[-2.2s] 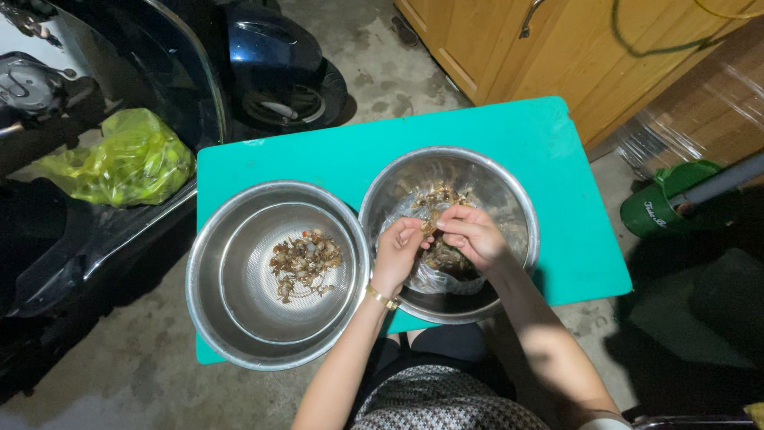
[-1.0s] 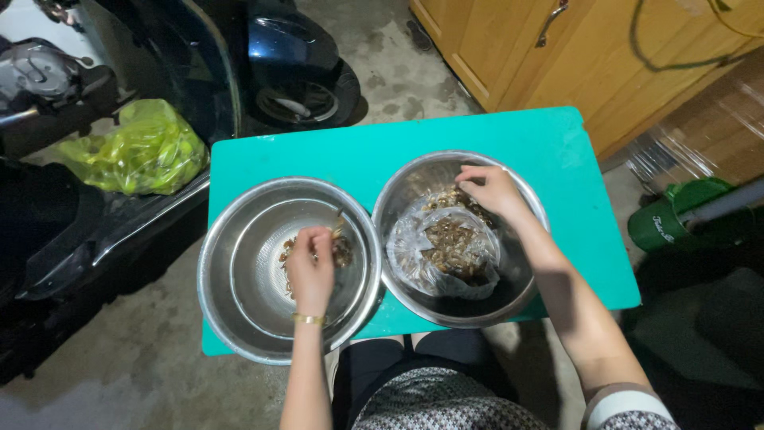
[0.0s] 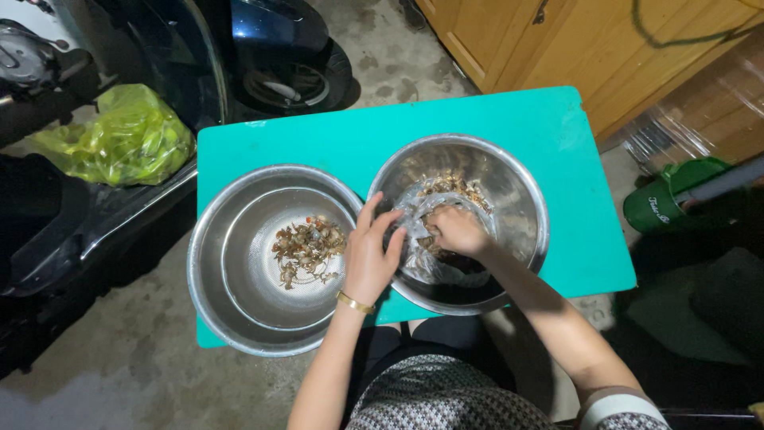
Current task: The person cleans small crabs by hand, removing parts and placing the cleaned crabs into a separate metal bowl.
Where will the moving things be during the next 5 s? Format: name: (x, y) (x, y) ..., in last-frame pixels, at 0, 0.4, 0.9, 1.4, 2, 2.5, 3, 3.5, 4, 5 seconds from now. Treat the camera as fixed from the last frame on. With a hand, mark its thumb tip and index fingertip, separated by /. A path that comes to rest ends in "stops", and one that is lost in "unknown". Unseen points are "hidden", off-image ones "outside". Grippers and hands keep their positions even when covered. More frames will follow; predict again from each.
small brown crab: (430, 228) (447, 223) (442, 212) (444, 219) (443, 210) (441, 210) (335, 215) hidden hidden hidden
left hand: (401, 231)/(397, 214) (444, 235)/(438, 220) (432, 228)/(430, 217) (437, 235)/(437, 226) (431, 220)/(429, 211) (432, 223)/(426, 218) (330, 225)/(326, 220) (398, 232)/(391, 214) (439, 234)/(441, 221) (427, 230)/(427, 225)
right hand: (441, 234)/(434, 229) (453, 231)/(455, 229) (449, 228)/(456, 220) (446, 235)/(451, 231) (451, 227)/(440, 221) (451, 219)/(446, 218) (467, 221)/(458, 214) (443, 210)/(439, 206) (450, 239)/(448, 228) (463, 220)/(456, 225)

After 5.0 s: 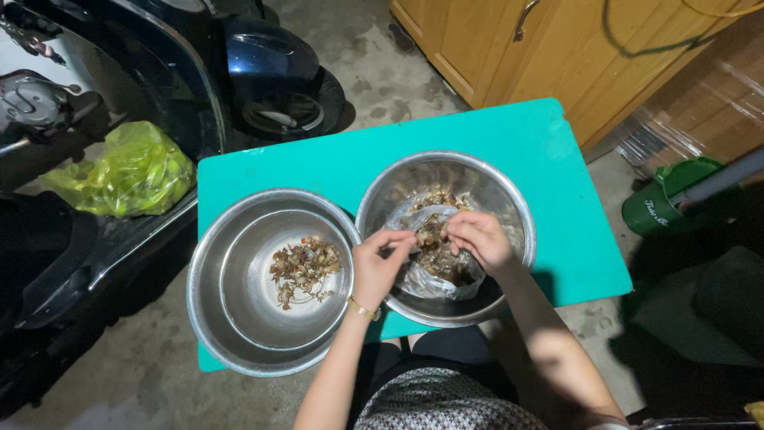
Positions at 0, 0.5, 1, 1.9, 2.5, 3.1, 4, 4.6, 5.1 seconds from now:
small brown crab: (425, 238) (424, 224) (410, 222) (373, 226) hidden hidden hidden hidden hidden
left hand: (413, 243)/(413, 239) (412, 239)/(419, 235) (398, 234)/(402, 229) (368, 242)/(373, 235) (326, 249)/(316, 233) (408, 251)/(406, 235) (428, 251)/(421, 249) (416, 238)/(412, 234) (420, 243)/(415, 243)
right hand: (449, 233)/(442, 238) (436, 229)/(432, 227) (446, 218)/(444, 219) (438, 196)/(434, 194) (442, 210)/(440, 211) (435, 239)/(439, 232) (435, 243)/(437, 238) (436, 232)/(432, 231) (438, 237)/(435, 235)

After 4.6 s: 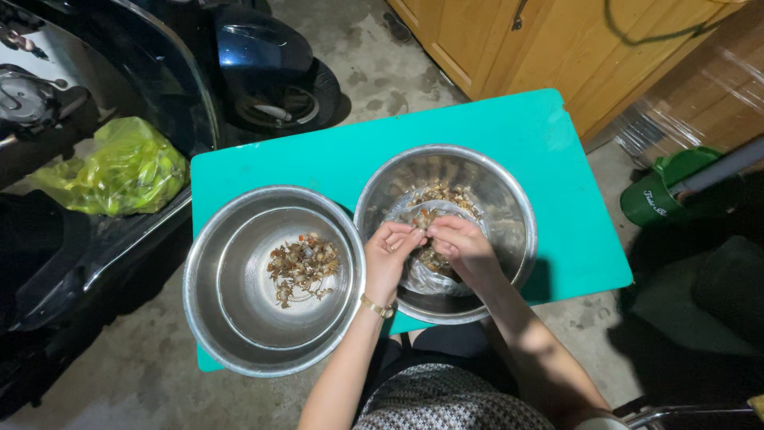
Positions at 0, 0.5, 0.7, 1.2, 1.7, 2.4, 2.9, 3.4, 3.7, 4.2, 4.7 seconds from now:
small brown crab with orange claw: (424, 220) (423, 225) (382, 220) hidden hidden hidden hidden hidden hidden hidden hidden
small brown crab: hidden hidden hidden hidden (436, 232) (436, 224) (430, 224) (424, 214) (424, 217) (327, 220) hidden
left hand: (416, 235)/(412, 231) (421, 240)/(415, 240) (379, 239)/(377, 236) (359, 245)/(344, 227) (407, 243)/(403, 229) (427, 240)/(424, 231) (424, 238)/(422, 235) (415, 231)/(413, 224) (417, 231)/(413, 225) (328, 236)/(323, 232) (359, 238)/(348, 222)
right hand: (436, 229)/(432, 228) (438, 233)/(436, 231) (441, 232)/(434, 229) (430, 236)/(425, 233) (451, 240)/(452, 236) (458, 227)/(459, 212) (437, 232)/(438, 233) (436, 224)/(429, 221) (436, 228)/(431, 228) (444, 202)/(442, 198) (439, 217)/(437, 214)

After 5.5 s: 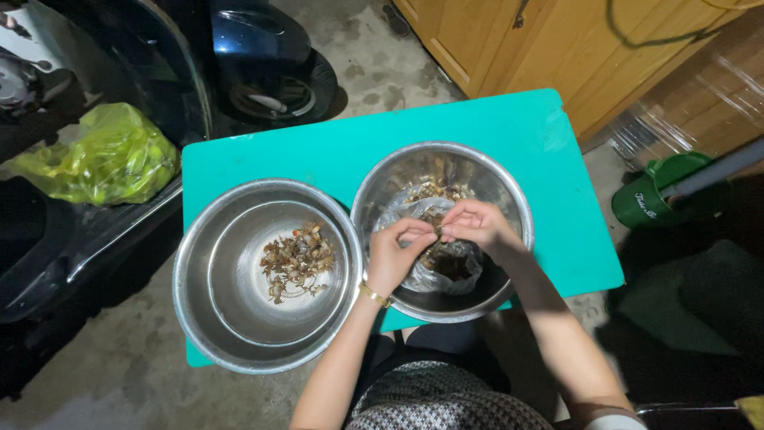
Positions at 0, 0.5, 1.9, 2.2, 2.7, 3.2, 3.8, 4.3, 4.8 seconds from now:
small brown crab: (437, 227) (430, 222) (424, 223) (402, 213) (317, 224) hidden hidden hidden hidden
small brown crab: hidden hidden hidden hidden hidden (434, 237) (444, 222) (432, 222) (431, 213)
left hand: (433, 239)/(429, 230) (424, 231)/(421, 227) (417, 231)/(414, 225) (394, 223)/(393, 221) (351, 237)/(342, 220) (431, 248)/(434, 229) (435, 231)/(435, 224) (417, 225)/(418, 216) (415, 226)/(423, 222)
right hand: (447, 230)/(445, 225) (434, 233)/(436, 229) (435, 229)/(430, 226) (435, 231)/(429, 228) (435, 238)/(426, 235) (449, 242)/(449, 238) (457, 225)/(461, 226) (461, 215)/(452, 218) (440, 215)/(438, 213)

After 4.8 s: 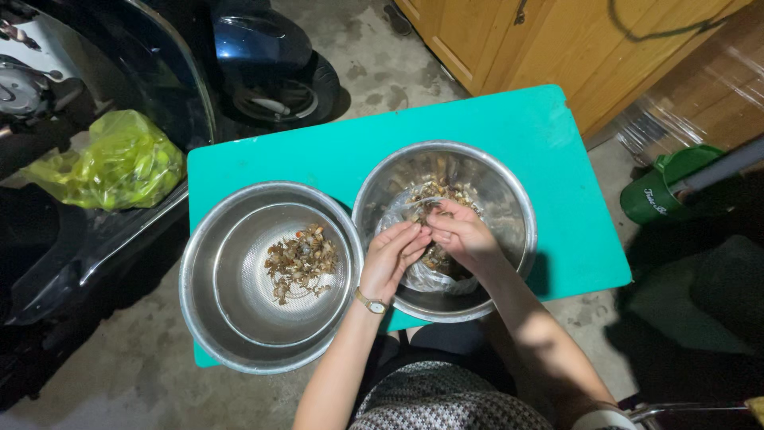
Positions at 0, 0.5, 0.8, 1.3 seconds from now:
small brown crab: (426, 216) (401, 212) (332, 226) (312, 235)
left hand: (411, 230)/(418, 225) (390, 225)/(397, 221) (329, 244)/(329, 237) (317, 248)/(297, 227)
right hand: (435, 218)/(433, 216) (447, 200)/(448, 196) (441, 193)/(438, 183) (426, 229)/(420, 229)

